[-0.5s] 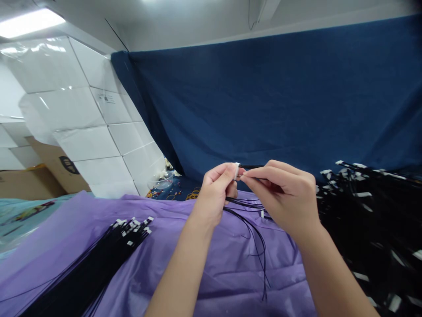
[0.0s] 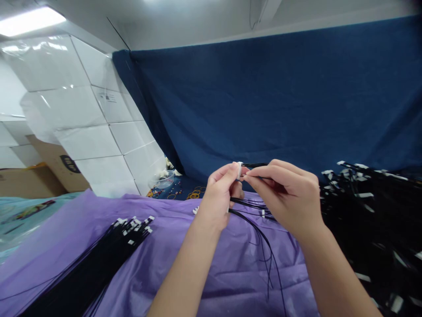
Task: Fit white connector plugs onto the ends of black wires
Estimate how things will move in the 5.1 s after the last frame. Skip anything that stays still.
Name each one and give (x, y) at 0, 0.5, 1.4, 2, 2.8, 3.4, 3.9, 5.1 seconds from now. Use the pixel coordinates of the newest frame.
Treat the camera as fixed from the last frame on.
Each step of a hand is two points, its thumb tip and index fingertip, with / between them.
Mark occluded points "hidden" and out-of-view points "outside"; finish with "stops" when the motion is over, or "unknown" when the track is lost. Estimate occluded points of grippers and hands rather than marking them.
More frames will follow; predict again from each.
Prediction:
black wire harness with white connector plugs: (245, 199) (241, 199) (241, 201) (245, 199) (235, 177) (235, 175) (235, 175) (241, 184)
left hand: (243, 160)/(245, 176) (235, 160)/(242, 172) (237, 160)/(243, 173) (236, 160)/(244, 170) (209, 153)/(214, 161) (213, 153)/(214, 166) (213, 151)/(215, 161) (221, 155)/(224, 166)
right hand: (251, 177)/(248, 180) (246, 178)/(247, 181) (248, 179)/(247, 183) (250, 177)/(251, 176) (234, 204)/(232, 209) (233, 198)/(231, 204) (240, 184)/(229, 192) (265, 165)/(267, 171)

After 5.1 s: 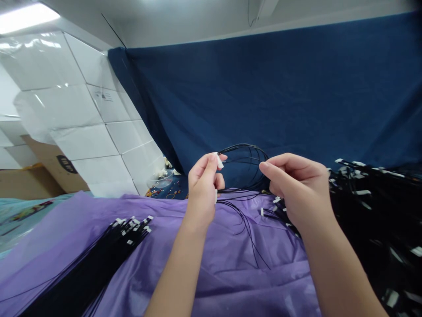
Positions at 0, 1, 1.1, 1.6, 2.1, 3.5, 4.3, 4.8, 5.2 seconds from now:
black wire harness with white connector plugs: (239, 183) (242, 182) (243, 183) (242, 184) (241, 194) (239, 184) (197, 183) stops
left hand: (219, 153)/(221, 165) (221, 155)/(228, 156) (224, 158)/(232, 158) (223, 156)/(230, 158) (232, 158)/(238, 168) (209, 148)/(216, 158) (190, 156)/(190, 154) (190, 154)/(193, 155) (191, 154)/(193, 154)
right hand: (262, 164)/(265, 170) (261, 167)/(268, 178) (263, 167)/(269, 178) (254, 171)/(257, 181) (246, 176)/(246, 175) (266, 167)/(269, 165) (228, 211)/(218, 208) (226, 210)/(213, 224) (225, 209)/(215, 221)

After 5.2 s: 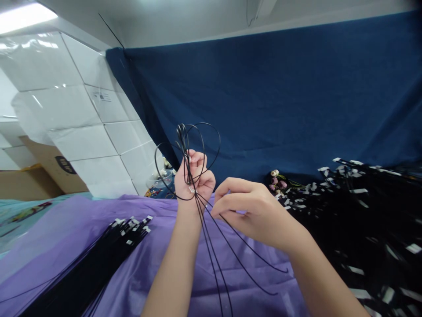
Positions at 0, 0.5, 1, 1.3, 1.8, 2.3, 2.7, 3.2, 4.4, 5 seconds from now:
black wire harness with white connector plugs: (195, 183) (202, 180) (230, 179) (233, 182) (236, 189) (237, 190) (238, 191) (238, 193) (243, 198) (242, 200)
left hand: (189, 154)/(191, 154) (190, 153)/(195, 154) (196, 149)/(205, 156) (204, 150)/(211, 157) (217, 153)/(224, 161) (219, 153)/(227, 160) (223, 155)/(228, 161) (227, 156)/(233, 164) (232, 156)/(238, 166) (238, 159)/(241, 170)
right hand: (221, 208)/(212, 220) (251, 181)/(256, 177) (358, 133)/(313, 141) (276, 157)/(253, 161) (241, 175)/(239, 180) (242, 175)/(240, 181) (244, 173)/(241, 176) (242, 173)/(241, 176) (245, 174)/(241, 176) (242, 174)/(238, 179)

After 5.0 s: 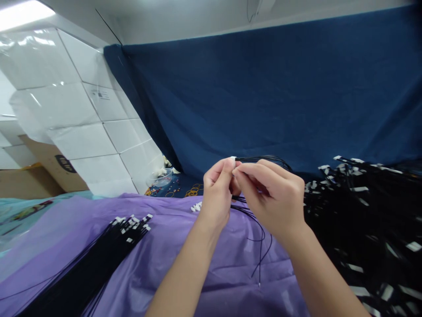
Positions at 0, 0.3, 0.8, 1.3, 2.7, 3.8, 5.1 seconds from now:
black wire harness with white connector plugs: (241, 199) (245, 197) (245, 179) (246, 180) (259, 179) (253, 184) (215, 169)
left hand: (236, 157)/(241, 168) (232, 159)/(241, 167) (224, 159)/(235, 165) (224, 159)/(235, 166) (245, 157)/(234, 151) (243, 160)/(236, 159) (188, 151)/(193, 154)
right hand: (241, 173)/(237, 177) (244, 175)/(242, 179) (240, 176)/(235, 179) (240, 175)/(233, 179) (258, 164)/(251, 171) (251, 169)/(249, 176) (242, 189)/(238, 193)

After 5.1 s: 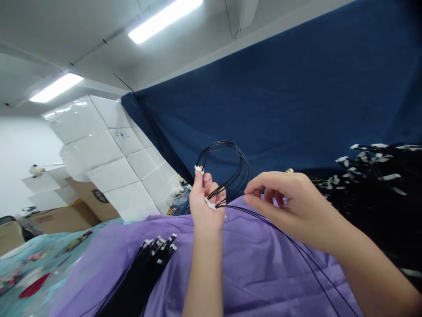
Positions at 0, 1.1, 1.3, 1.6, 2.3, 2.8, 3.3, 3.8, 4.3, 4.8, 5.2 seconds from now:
black wire harness with white connector plugs: (226, 181) (229, 180) (231, 180) (233, 180) (235, 184) (238, 186) (244, 190) (245, 192) (244, 195) (249, 201) (249, 203)
left hand: (199, 170)/(203, 172) (205, 166)/(205, 168) (209, 165)/(208, 167) (213, 165)/(210, 167) (213, 164)/(211, 167) (214, 165)/(214, 168) (220, 166)/(219, 167) (222, 167)/(221, 168) (222, 167)/(222, 169) (232, 168)/(232, 173) (235, 171)/(236, 175)
right hand: (251, 198)/(248, 202) (245, 204)/(245, 208) (244, 203)/(245, 208) (242, 185)/(236, 193) (285, 148)/(282, 148) (293, 141)/(288, 142) (250, 178)/(255, 186) (250, 180)/(255, 187) (253, 181)/(247, 183) (249, 182)/(245, 183) (247, 184)/(248, 187)

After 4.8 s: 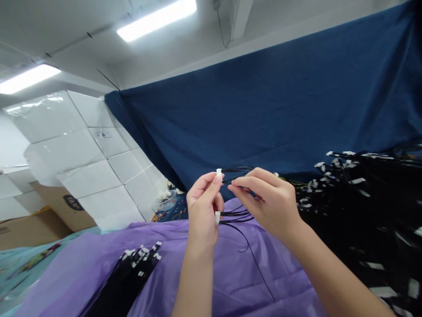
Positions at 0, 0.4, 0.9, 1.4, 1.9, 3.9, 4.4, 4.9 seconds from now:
black wire harness with white connector plugs: (236, 206) (236, 208) (236, 209) (222, 191) (191, 189) (236, 202) stops
left hand: (220, 174)/(220, 178) (223, 176)/(225, 180) (223, 176)/(225, 180) (186, 173)/(192, 174) (179, 177)/(182, 176) (215, 179)/(217, 182) (218, 179)/(218, 184) (216, 178)/(218, 187)
right hand: (236, 187)/(233, 188) (234, 189)/(236, 192) (234, 189)/(234, 192) (246, 184)/(249, 177) (224, 230)/(221, 222) unknown

